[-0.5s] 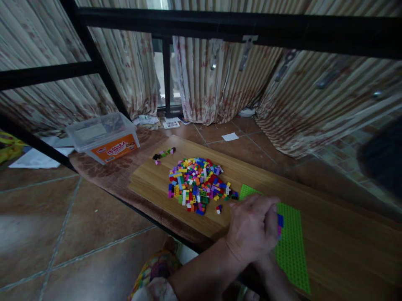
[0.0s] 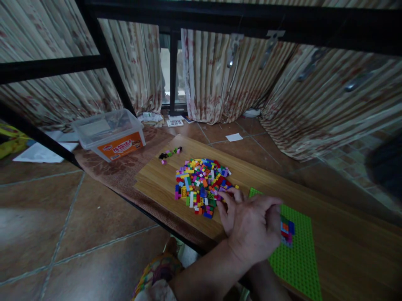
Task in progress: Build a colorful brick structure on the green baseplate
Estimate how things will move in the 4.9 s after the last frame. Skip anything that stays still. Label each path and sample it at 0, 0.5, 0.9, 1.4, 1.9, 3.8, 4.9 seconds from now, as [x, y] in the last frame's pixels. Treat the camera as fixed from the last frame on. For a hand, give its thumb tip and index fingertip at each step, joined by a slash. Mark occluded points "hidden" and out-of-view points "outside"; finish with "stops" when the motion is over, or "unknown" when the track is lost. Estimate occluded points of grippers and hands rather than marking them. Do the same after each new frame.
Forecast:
small magenta brick: hidden hidden [306, 238] [291, 234] [292, 236] hidden hidden
left hand: [274, 208]/[282, 203] [269, 199]/[279, 195] [268, 223]/[267, 211] [270, 229]/[269, 216] [271, 229]/[271, 219] [335, 267]/[333, 265] [311, 242]/[317, 244]

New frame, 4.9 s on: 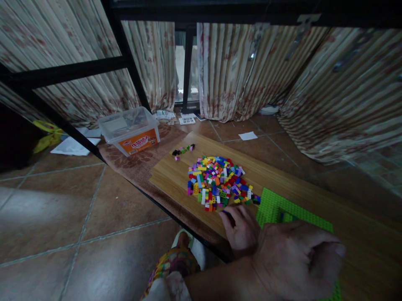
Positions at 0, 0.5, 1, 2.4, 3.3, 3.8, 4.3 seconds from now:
dark blue brick: hidden hidden [280, 219] [307, 244] [302, 243] [301, 241] hidden
left hand: [340, 252]/[347, 254] [287, 198]/[293, 200] [290, 216]/[291, 224] [300, 244]/[309, 240] [303, 244]/[299, 246] [304, 244]/[300, 242] [301, 243]/[297, 244]
right hand: [223, 213]/[223, 212] [258, 213]/[260, 200] [285, 227]/[291, 210] [327, 256]/[318, 246] [327, 246]/[314, 247] [315, 244]/[311, 244] [313, 243]/[308, 246]

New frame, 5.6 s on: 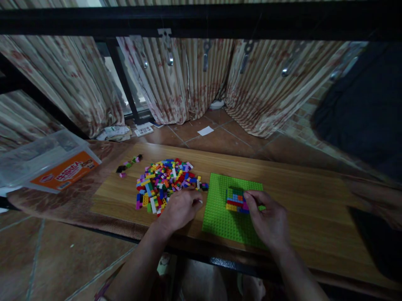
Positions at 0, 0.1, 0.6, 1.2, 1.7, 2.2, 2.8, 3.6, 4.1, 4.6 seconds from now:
small white brick: [201, 201] [205, 199] [238, 205] hidden hidden hidden [243, 209] hidden hidden hidden
left hand: [198, 202]/[201, 207] [204, 201]/[208, 204] [240, 207]/[244, 211] [243, 206]/[248, 208] [241, 208]/[244, 206] [241, 208]/[243, 206] [240, 212]/[248, 207] [261, 228]/[243, 205] [259, 227]/[241, 206] [252, 222]/[238, 206]
right hand: [247, 195]/[243, 197] [251, 194]/[247, 196] [257, 197]/[252, 199] [250, 203]/[247, 205] [246, 203]/[247, 205] stops

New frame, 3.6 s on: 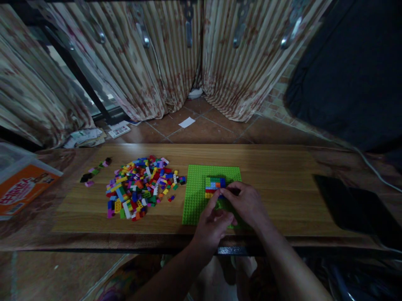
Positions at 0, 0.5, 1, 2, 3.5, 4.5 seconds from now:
left hand: [234, 213]/[220, 193] [231, 212]/[218, 193] [224, 209]/[216, 194] [215, 205]/[215, 192] outside/[0, 190] [141, 177]/[141, 172]
right hand: [222, 189]/[224, 192] [221, 190]/[224, 192] [222, 188]/[224, 191] [221, 189]/[228, 175] [137, 221]/[136, 215] [174, 206]/[170, 201]

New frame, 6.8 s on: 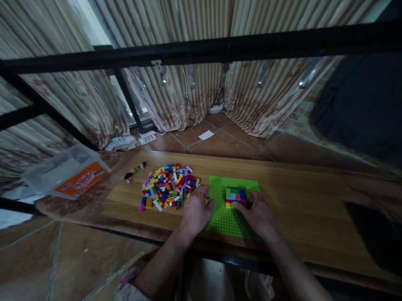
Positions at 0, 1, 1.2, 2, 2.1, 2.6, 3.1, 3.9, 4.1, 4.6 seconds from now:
small light blue brick: hidden hidden hidden hidden hidden [213, 204] [196, 194] [223, 205] [229, 204] [231, 204]
small red brick: hidden hidden hidden [148, 182] [158, 184] [216, 197] [206, 196] hidden hidden hidden
left hand: [211, 200]/[212, 188] [138, 190]/[142, 187] [144, 196]/[143, 195] [147, 188]/[148, 189] [159, 187]/[161, 187] [217, 206]/[216, 210] [204, 201]/[203, 197] [221, 208]/[231, 206] [224, 208]/[234, 199] [225, 208]/[231, 196]
right hand: [236, 200]/[249, 192] [233, 203]/[235, 191] unknown

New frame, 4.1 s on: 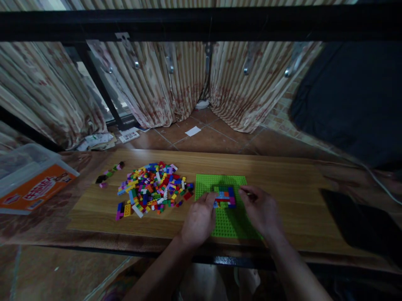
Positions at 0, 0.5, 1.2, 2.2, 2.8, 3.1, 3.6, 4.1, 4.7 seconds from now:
red square brick: [187, 196] [187, 196] [187, 196] [187, 196] [187, 196] [187, 200] [182, 203] [184, 214] [202, 200]
left hand: [211, 208]/[220, 197] [212, 208]/[218, 195] [214, 207]/[216, 190] [166, 178]/[164, 169] [134, 174]/[132, 167] [138, 174]/[139, 168] [170, 182]/[171, 176] [181, 184]/[184, 179] [164, 181]/[168, 174]
right hand: [241, 190]/[239, 189] [232, 194]/[230, 191] [218, 199]/[230, 185] [217, 209]/[215, 186] [206, 202]/[206, 187] [185, 203]/[183, 198] [180, 207]/[176, 202] [184, 217]/[174, 215] [200, 205]/[202, 193]

